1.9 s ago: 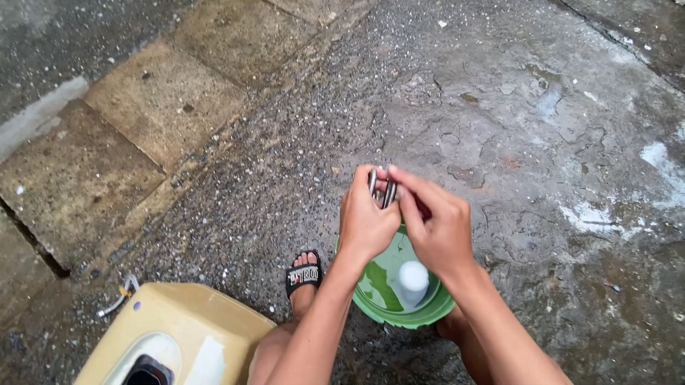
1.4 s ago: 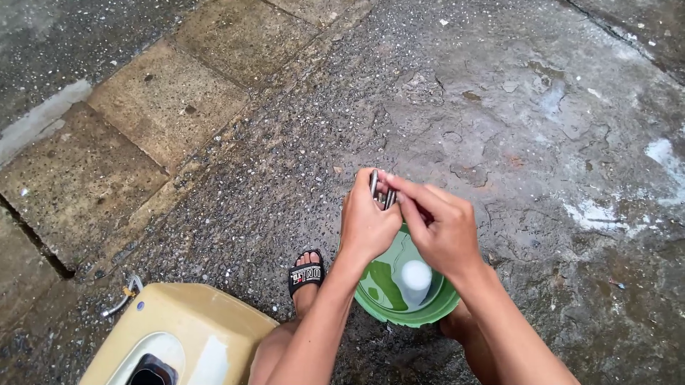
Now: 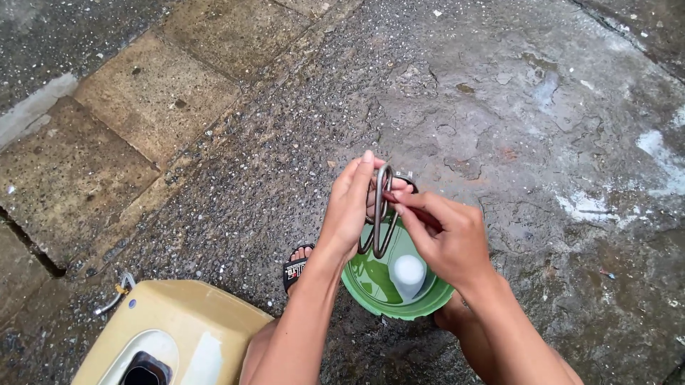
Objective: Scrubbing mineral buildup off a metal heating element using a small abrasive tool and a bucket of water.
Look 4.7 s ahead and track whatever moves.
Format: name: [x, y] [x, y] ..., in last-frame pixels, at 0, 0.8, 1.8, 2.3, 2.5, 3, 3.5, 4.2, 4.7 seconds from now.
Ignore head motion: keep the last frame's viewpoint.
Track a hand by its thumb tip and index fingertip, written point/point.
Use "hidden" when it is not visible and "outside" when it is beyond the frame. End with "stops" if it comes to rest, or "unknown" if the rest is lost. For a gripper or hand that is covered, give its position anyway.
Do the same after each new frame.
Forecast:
small red abrasive stick: [422, 216] [418, 212] [417, 215] [407, 223] [400, 210] [404, 211] [402, 222] [400, 209] [407, 222]
left hand: [364, 153]/[384, 166] [384, 165]/[393, 180] [379, 160]/[388, 183] [345, 156]/[372, 167] [339, 155]/[367, 164] [342, 158]/[369, 163] [340, 157]/[367, 166] [351, 159]/[379, 170] [357, 161]/[376, 169]
right hand: [403, 204]/[397, 201] [404, 208]/[404, 207] [396, 209]/[398, 208] [383, 213]/[387, 213] [385, 207]/[389, 207] [387, 208]/[388, 206] [380, 219]/[383, 215] [383, 205]/[387, 208] [381, 210]/[387, 212]

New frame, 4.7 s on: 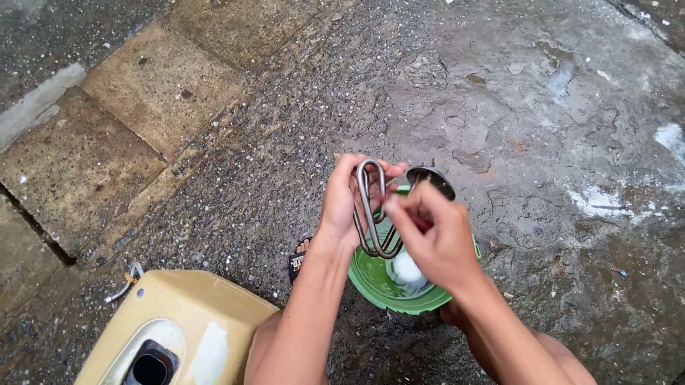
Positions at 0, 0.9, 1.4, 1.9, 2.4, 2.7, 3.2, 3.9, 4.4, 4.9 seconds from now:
metal heating element: [380, 209] [394, 194] [427, 157] [420, 157] [433, 166] [420, 169] [420, 148] [419, 150] [430, 154] [450, 162]
small red abrasive stick: [415, 219] [461, 178] [451, 178] [449, 176] hidden hidden hidden hidden [405, 160] [429, 180]
left hand: [365, 155]/[385, 164] [324, 135]/[366, 131] [354, 144]/[386, 119] [401, 174]/[422, 178] [388, 172]/[381, 142] [386, 160]/[382, 135] [376, 151]/[370, 137] [384, 156]/[383, 147] [391, 154]/[397, 150] [390, 157]/[393, 152]
right hand: [389, 206]/[395, 208] [479, 173]/[452, 178] [469, 162]/[436, 177] [462, 164]/[435, 179] [428, 195]/[434, 172] [422, 199]/[425, 198] [384, 179]/[396, 177] [419, 170]/[418, 173] [427, 166]/[420, 176] [410, 173]/[419, 173]

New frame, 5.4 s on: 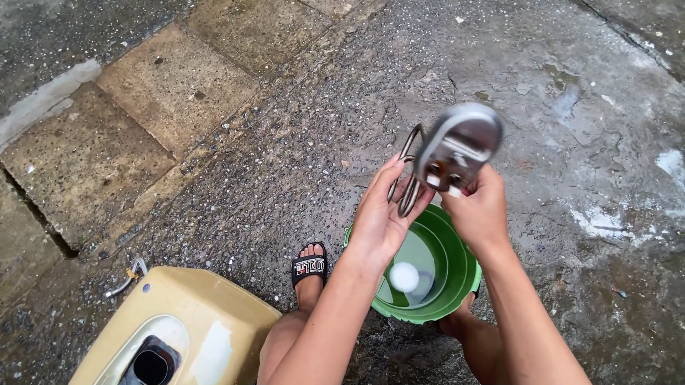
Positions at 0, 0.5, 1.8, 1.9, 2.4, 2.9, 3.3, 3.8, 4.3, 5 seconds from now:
metal heating element: [439, 155] [451, 164] [461, 166] [459, 167] [449, 178] [449, 176] [449, 173] [448, 167] [452, 173] [401, 172]
small red abrasive stick: [433, 179] [428, 176] [439, 184] [439, 181] [428, 188] [427, 198] [426, 197] [423, 194] [420, 181] [423, 207]
left hand: [399, 164]/[401, 155] [411, 173]/[413, 165] [398, 170]/[402, 157] [396, 171]/[400, 158] [372, 154]/[408, 157] [367, 162]/[403, 166] [373, 160]/[401, 158] [384, 165]/[399, 152] [392, 169]/[405, 151] [333, 153]/[374, 152]
right hand: [438, 179]/[442, 177] [435, 172]/[442, 178] [422, 172]/[422, 168] [425, 166]/[422, 160] [410, 178]/[408, 170] [401, 188]/[404, 176] [404, 185]/[405, 174] [412, 180]/[412, 170] [426, 180]/[423, 169] [392, 188]/[393, 199]

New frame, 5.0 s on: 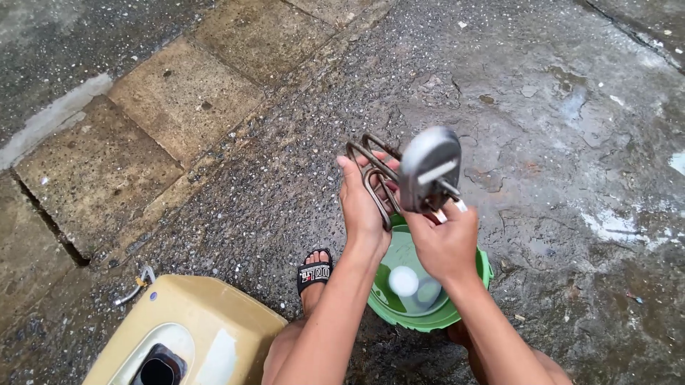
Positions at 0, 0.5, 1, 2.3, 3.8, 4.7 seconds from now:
metal heating element: [405, 176] [420, 177] [423, 180] [434, 185] [447, 191] [372, 168]
small red abrasive stick: [426, 212] [427, 210] hidden hidden [422, 198] [437, 212]
left hand: [336, 159]/[378, 157] [369, 161]/[400, 173] [392, 166]/[407, 170] [394, 171]/[414, 173] [389, 166]/[410, 170] [388, 162]/[407, 164]
right hand: [394, 193]/[395, 204] [400, 191]/[417, 222] [430, 198]/[445, 226] [431, 207]/[439, 244] [421, 207]/[422, 198] [430, 212]/[422, 198]

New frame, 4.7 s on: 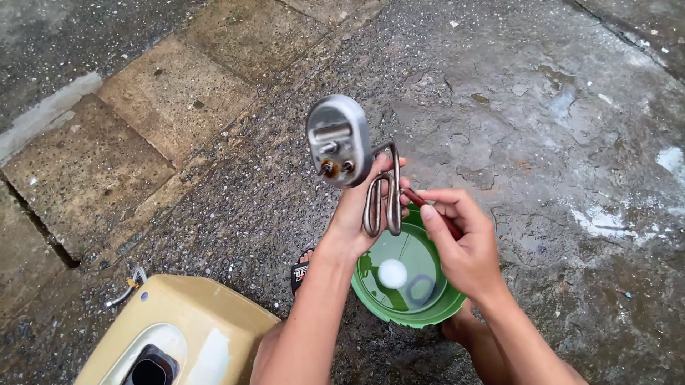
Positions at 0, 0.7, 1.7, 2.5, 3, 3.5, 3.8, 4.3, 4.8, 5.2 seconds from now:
metal heating element: [364, 166] [340, 179] [369, 183] [378, 186] [366, 183] [357, 177] [348, 173] [347, 182] [369, 193] [374, 212]
small red abrasive stick: [428, 209] [415, 228] [422, 233] [431, 193] [435, 192] [438, 188] [440, 190] [446, 189] [460, 195] [450, 191]
left hand: [379, 160]/[399, 162] [374, 159]/[387, 163] [387, 168]/[402, 197] [397, 189]/[406, 187] [386, 176]/[403, 173] [386, 171]/[404, 172] [386, 170]/[399, 161] [375, 162]/[397, 145] [407, 189]/[427, 174] [378, 173]/[403, 176]
right hand: [420, 209]/[413, 195] [405, 228]/[391, 219] [408, 232]/[400, 231] [411, 190]/[404, 184] [414, 191]/[407, 183] [430, 186]/[424, 175] [445, 196]/[440, 182] [462, 193]/[441, 189] [474, 191]/[449, 190] [456, 199]/[452, 191]

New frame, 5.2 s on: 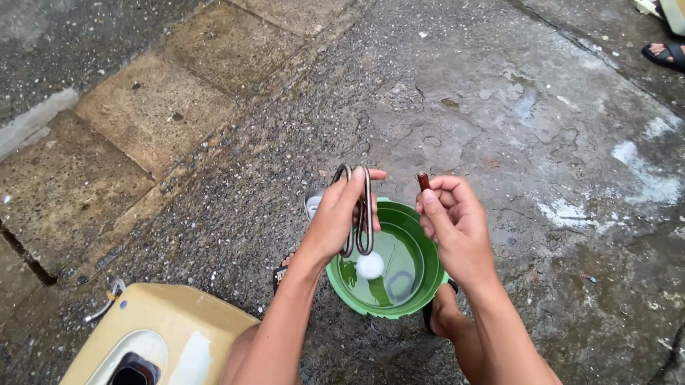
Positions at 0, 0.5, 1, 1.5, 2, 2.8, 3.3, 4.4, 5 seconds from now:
metal heating element: [355, 209] [350, 199] [365, 202] [374, 208] [372, 203] [369, 198] [373, 204] [373, 191] [381, 201]
small red abrasive stick: [425, 186] [398, 193] [390, 211] [400, 197] [399, 215] [400, 215] [394, 229] [413, 186] [413, 201]
left hand: [357, 171]/[382, 175] [321, 157]/[364, 168] [336, 160]/[375, 174] [353, 166]/[386, 190] [357, 169]/[387, 180] [356, 160]/[384, 176] [350, 161]/[384, 183] [385, 185]/[396, 195] [376, 181]/[397, 203]
right hand: [430, 193]/[427, 186] [406, 199]/[399, 190] [374, 206]/[364, 197] [383, 188]/[376, 187] [383, 210]/[379, 212] [382, 208]/[381, 206] [380, 223]/[381, 218] [414, 187]/[411, 184] [407, 193]/[407, 189]

